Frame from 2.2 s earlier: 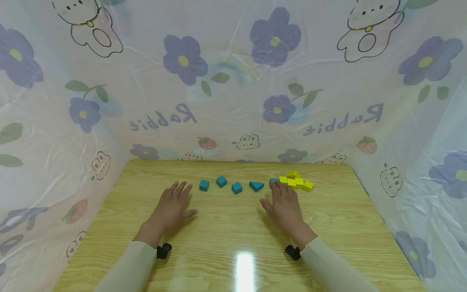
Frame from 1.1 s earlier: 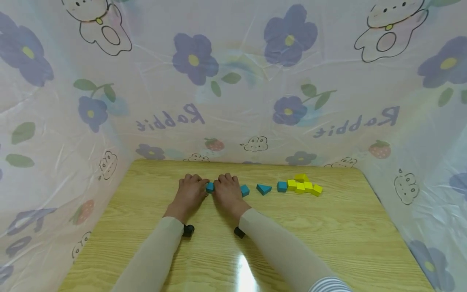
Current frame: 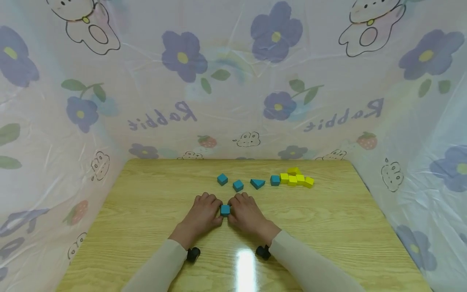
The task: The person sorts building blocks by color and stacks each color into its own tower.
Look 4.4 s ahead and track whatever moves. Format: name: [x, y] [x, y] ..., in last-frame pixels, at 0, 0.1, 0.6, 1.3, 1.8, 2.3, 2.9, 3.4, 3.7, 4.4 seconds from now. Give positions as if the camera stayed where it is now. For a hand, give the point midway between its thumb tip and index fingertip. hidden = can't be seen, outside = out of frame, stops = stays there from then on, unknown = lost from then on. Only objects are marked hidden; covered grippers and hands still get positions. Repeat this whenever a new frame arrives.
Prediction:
blue cube: [238, 186] [238, 186] [238, 186] [238, 186] [241, 186] [247, 195] [238, 207] stops
right hand: [231, 212] [231, 211] [231, 212] [243, 183] [247, 187] [254, 196] [245, 209] [241, 211] stops

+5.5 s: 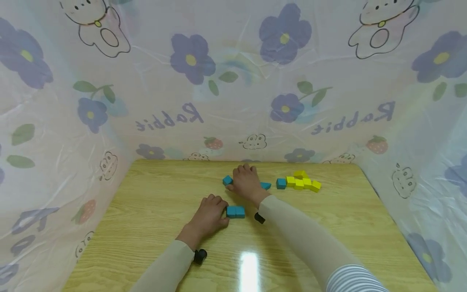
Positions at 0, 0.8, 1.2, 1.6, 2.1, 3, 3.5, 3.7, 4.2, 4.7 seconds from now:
blue cube: [228, 181] [230, 182] [235, 183] [239, 184] [239, 188] [231, 207] stops
right hand: [234, 184] [236, 183] [241, 183] [246, 184] [246, 188] [237, 207] [237, 209] [237, 209] [237, 209] [240, 203]

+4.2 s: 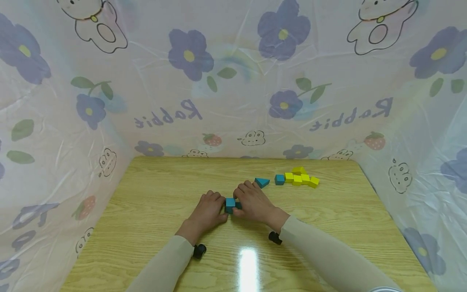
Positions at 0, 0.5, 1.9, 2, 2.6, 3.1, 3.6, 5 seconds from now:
blue cube: [279, 179] [279, 179] [279, 180] [279, 180] [278, 177] [273, 179] [265, 183] [241, 202]
right hand: [236, 206] [238, 199] [286, 179] [286, 179] [285, 179] [280, 180] [272, 184] [246, 204]

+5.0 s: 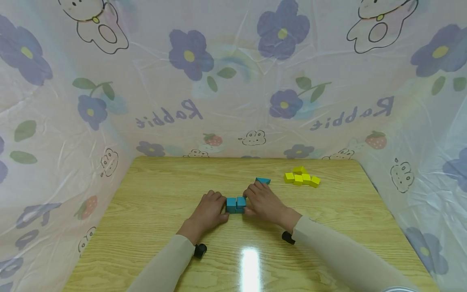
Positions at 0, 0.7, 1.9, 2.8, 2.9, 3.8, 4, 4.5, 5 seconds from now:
right hand: [247, 204] [246, 204] [245, 202] [268, 185] [268, 185] [268, 184] [268, 183] [268, 186] [263, 184]

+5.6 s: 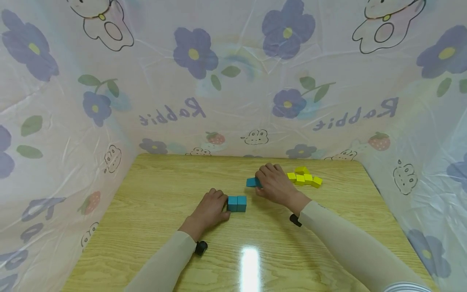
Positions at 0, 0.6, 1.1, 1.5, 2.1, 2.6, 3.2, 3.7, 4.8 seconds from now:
blue triangular block: [253, 182] [241, 190] [236, 198] stops
left hand: [230, 208] [230, 209] [230, 209] [230, 209] [230, 209] [230, 209] [228, 206] [258, 183] [289, 180]
right hand: [260, 183] [247, 191] [243, 198] [242, 199] [242, 199] [242, 199] [259, 196] [290, 185] [297, 179]

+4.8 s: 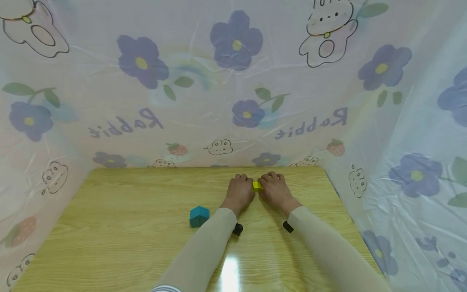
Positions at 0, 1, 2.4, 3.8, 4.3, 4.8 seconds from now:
yellow cube: [257, 186] [246, 217] stops
yellow cube: [265, 187] [265, 187] [265, 187] [264, 195] [262, 204] [256, 214]
left hand: [254, 188] [239, 220] stops
right hand: [262, 187] [253, 218] [274, 192] [270, 196] [268, 205] [263, 214]

